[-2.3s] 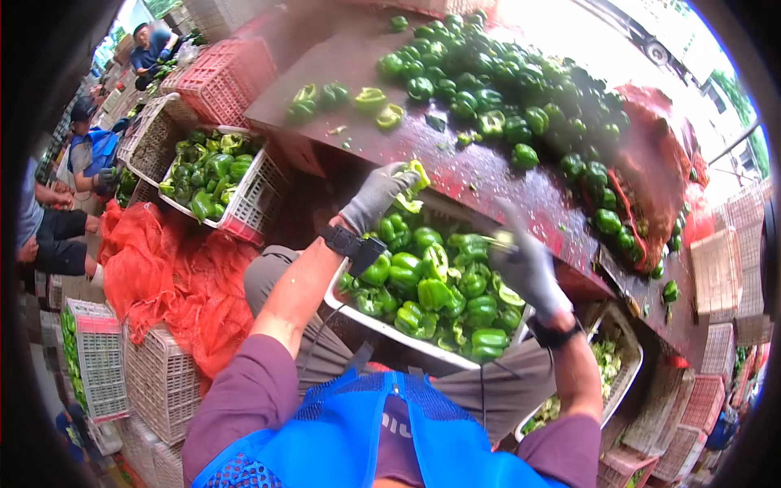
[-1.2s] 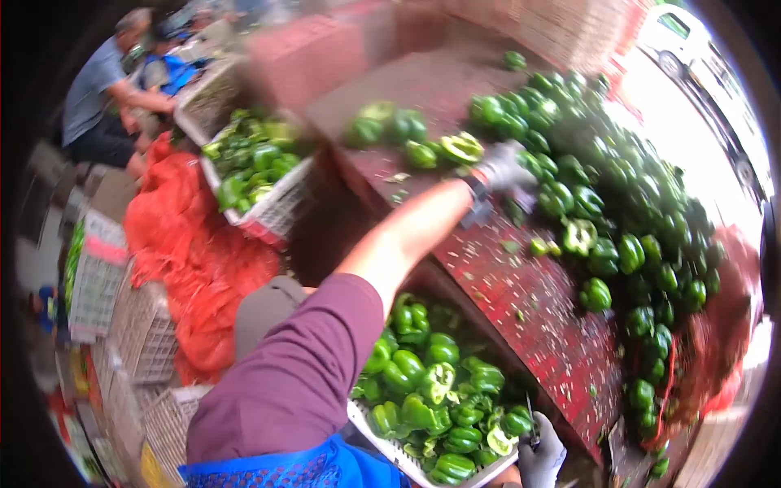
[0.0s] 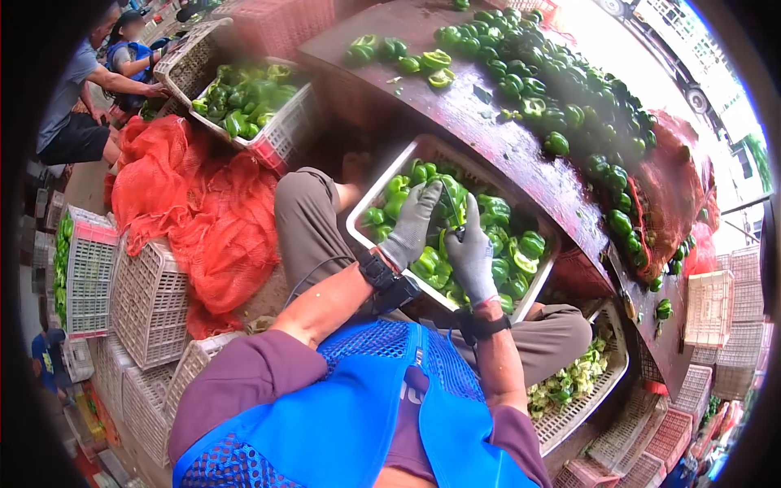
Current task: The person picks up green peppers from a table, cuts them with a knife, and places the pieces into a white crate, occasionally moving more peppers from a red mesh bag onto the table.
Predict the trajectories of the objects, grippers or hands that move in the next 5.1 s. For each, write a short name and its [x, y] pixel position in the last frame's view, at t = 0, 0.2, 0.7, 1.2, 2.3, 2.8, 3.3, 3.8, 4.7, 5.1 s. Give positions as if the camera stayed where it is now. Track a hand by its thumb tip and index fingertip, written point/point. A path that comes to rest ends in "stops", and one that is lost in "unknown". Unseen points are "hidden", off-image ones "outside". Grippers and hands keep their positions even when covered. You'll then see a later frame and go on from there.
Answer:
small curved knife: [453, 210] [451, 216] [463, 222] [450, 214] [534, 218] [554, 215] [573, 213] [543, 204] [535, 211] [524, 198]
green bell pepper: [447, 198] [450, 206] [457, 221] [461, 216] [446, 173] hidden hidden hidden hidden hidden
broken green bell pepper: [532, 110] [532, 110] [532, 110] [532, 110] [532, 110] [532, 110] [532, 110] [540, 116] [520, 214] [505, 213]
left hand: [437, 183]/[444, 184] [440, 195]/[448, 193] [452, 219]/[453, 213] [443, 207]/[462, 207] [456, 173]/[449, 165] [458, 178]/[448, 166] [525, 130]/[522, 116] [530, 115]/[534, 115] [523, 209]/[529, 168] [504, 228]/[510, 208]
right hand: [453, 231]/[473, 193] [453, 237]/[476, 200] [445, 244]/[462, 214] [446, 235]/[464, 217] [507, 226]/[505, 218] [602, 360]/[613, 354] [569, 234]/[574, 214] [536, 222]/[542, 210] [518, 220]/[524, 215] [516, 224]/[524, 217]

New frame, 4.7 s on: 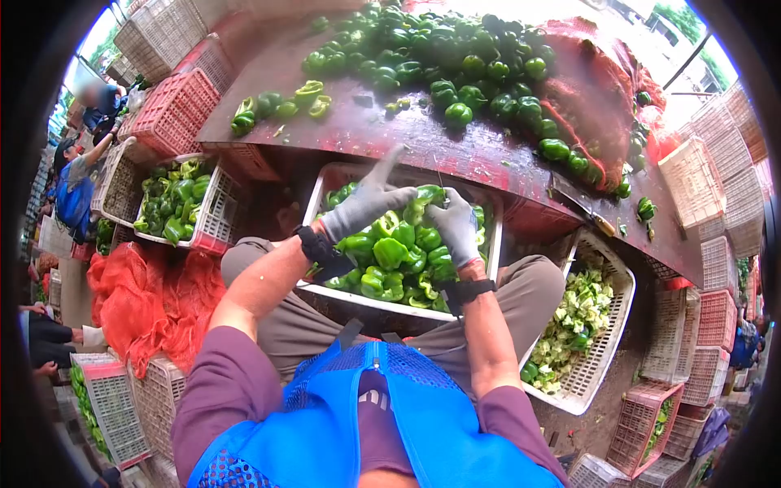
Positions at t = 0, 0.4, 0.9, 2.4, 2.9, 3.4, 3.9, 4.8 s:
small curved knife: [442, 188] [421, 182] hidden hidden [487, 187] [465, 192] [450, 198] [407, 237]
broken green bell pepper: [426, 199] [411, 205] [400, 216] hidden hidden hidden hidden hidden
green bell pepper: [458, 115] [458, 115] [458, 115] [460, 116] [452, 155] [445, 175] [441, 196] [398, 234]
left hand: [414, 196]/[407, 153] [413, 221]/[413, 199] [396, 232]/[394, 210] [471, 122]/[469, 102] [451, 132]/[465, 148] [448, 170]/[449, 169] [447, 198]/[446, 190] [417, 256]/[415, 230]
right hand: [427, 206]/[434, 197] [426, 211]/[431, 200] [409, 220]/[412, 211] [492, 193]/[498, 179] [484, 194]/[497, 167] [468, 208]/[478, 167] [450, 212]/[456, 177] [418, 259]/[422, 229]

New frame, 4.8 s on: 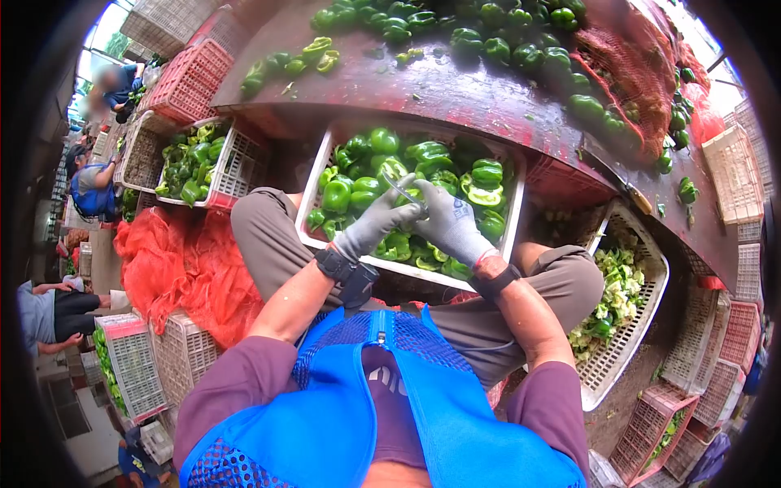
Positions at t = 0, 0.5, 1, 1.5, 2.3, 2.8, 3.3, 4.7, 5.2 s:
small curved knife: [404, 192] [432, 185] hidden hidden [497, 133] [497, 123] [541, 115] [403, 173] [400, 204]
green bell pepper: [403, 189] [418, 193] [336, 159] hidden hidden hidden hidden hidden hidden
green bell pepper: [465, 43] [465, 43] [465, 43] [465, 43] [455, 44] [487, 56] [496, 99] [401, 174] [399, 194]
left hand: [411, 213]/[415, 184] [415, 198]/[425, 186] [350, 166]/[340, 148] [374, 147]/[366, 130] [463, 38]/[450, 34] [494, 69]/[488, 43] [481, 75]/[505, 85] [379, 164]/[382, 162] [372, 183]/[389, 186]
right hand: [415, 217]/[422, 183] [427, 199]/[421, 184] [513, 165]/[516, 146] [629, 288]/[640, 276] [499, 156]/[506, 136] [498, 145]/[508, 127] [525, 124]/[520, 122] [404, 197]/[413, 165] [397, 229]/[398, 234]

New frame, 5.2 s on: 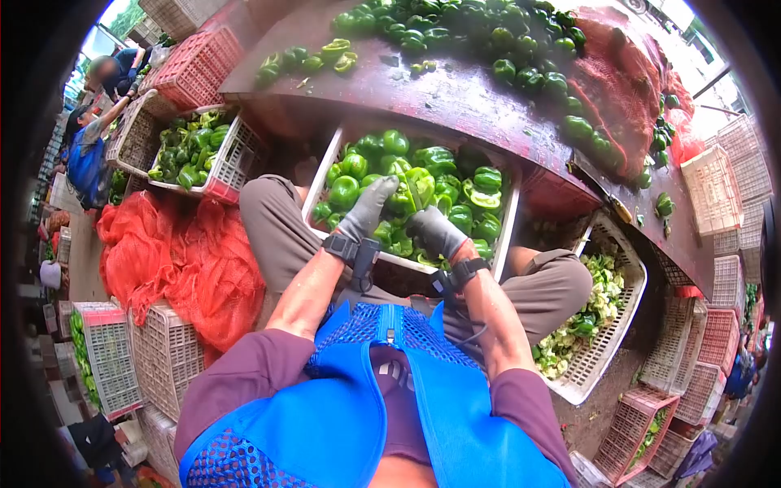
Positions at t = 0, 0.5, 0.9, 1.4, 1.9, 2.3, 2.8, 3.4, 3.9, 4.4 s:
small curved knife: [412, 199] [412, 226] [416, 173] [429, 157] [471, 155] [634, 232] [587, 182] [523, 132] [528, 130] [483, 149]
green bell pepper: [412, 190] [399, 185] [405, 181] [415, 166] [390, 158] hidden hidden hidden hidden hidden
green bell pepper: [503, 71] [503, 71] [503, 71] [503, 71] [503, 71] [503, 71] [503, 71] [504, 71] [496, 94] [467, 136]
left hand: [393, 176]/[406, 181] [389, 176]/[398, 166] [405, 180]/[405, 164] [421, 159]/[422, 147] [393, 151]/[387, 138] [377, 129]/[366, 111] [374, 124]/[359, 126] [518, 64]/[501, 58] [494, 73]/[506, 83] [459, 115]/[477, 118]
right hand: [408, 222]/[408, 228] [412, 221]/[414, 226] [407, 198]/[415, 178] [419, 183]/[420, 177] [449, 166]/[449, 170] [618, 246]/[625, 239] [606, 289]/[617, 285] [511, 143]/[511, 135] [520, 143]/[538, 126] [479, 161]/[495, 125]

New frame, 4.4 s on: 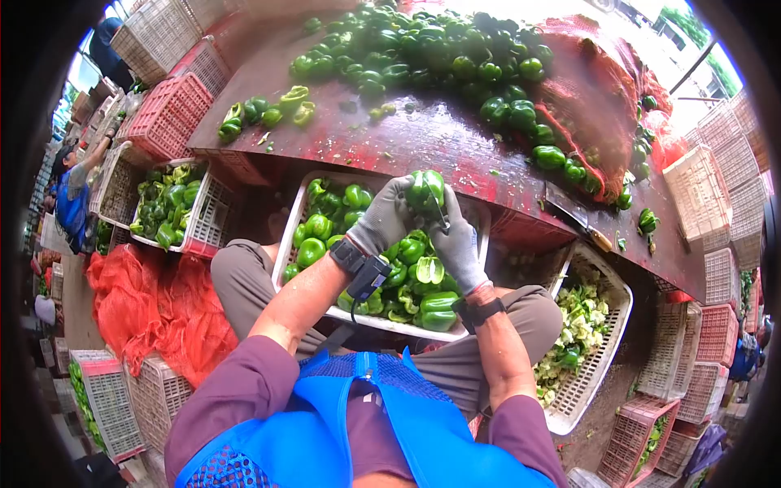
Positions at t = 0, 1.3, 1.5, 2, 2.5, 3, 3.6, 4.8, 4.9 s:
small curved knife: [439, 210] [362, 274] [369, 280] [389, 226] [596, 271] [431, 227] [482, 234] [562, 207] [590, 196]
green bell pepper: [425, 194] [372, 257] [376, 260] [370, 254] [339, 215] hidden hidden hidden hidden
left hand: [409, 179]/[430, 178] [358, 246]/[379, 252] [368, 255]/[381, 249] [362, 253]/[370, 239] [346, 221]/[336, 199] [375, 243]/[365, 218] [376, 271]/[371, 240] [533, 135]/[526, 118] [532, 145]/[527, 126]
right hand: [436, 224]/[451, 182] [379, 286]/[377, 265] [379, 289]/[378, 268] [376, 247]/[381, 243] [582, 293]/[592, 285] [440, 260]/[444, 242] [489, 261]/[490, 256] [553, 214]/[563, 204] [584, 218]/[595, 213]

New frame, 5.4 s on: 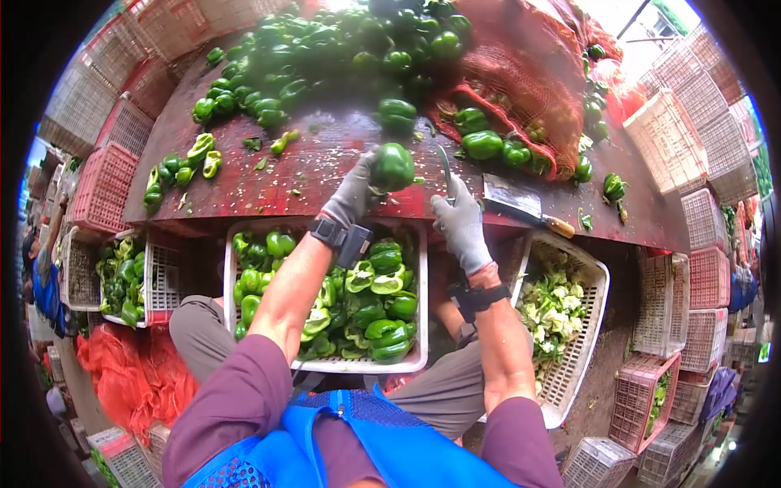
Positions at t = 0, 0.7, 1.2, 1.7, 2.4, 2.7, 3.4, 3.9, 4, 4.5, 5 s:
small curved knife: [445, 171] [360, 291] [347, 291] [352, 291] [333, 310] [336, 311] [343, 314] [298, 347] [300, 364] [309, 368] [295, 346]
green bell pepper: [390, 167] [344, 286] [333, 297] [341, 298] [318, 314] [313, 308] [309, 339] [297, 339] [297, 338] [302, 351] [296, 335]
left hand: [376, 144]/[394, 153] [321, 259]/[353, 261] [307, 282]/[337, 276] [319, 293]/[338, 280] [301, 315]/[322, 301] [295, 314]/[317, 309] [305, 335]/[321, 336] [297, 338]/[312, 318] [282, 323]/[306, 312] [289, 330]/[313, 324] [322, 339]/[319, 327]
right hand: [436, 198]/[448, 168] [377, 301]/[376, 256] [359, 314]/[364, 267] [375, 300]/[370, 261] [346, 310]/[339, 277] [338, 313]/[332, 281] [351, 342]/[348, 337] [322, 351]/[307, 330] [322, 357]/[302, 338] [331, 354]/[313, 340] [321, 343]/[303, 324]

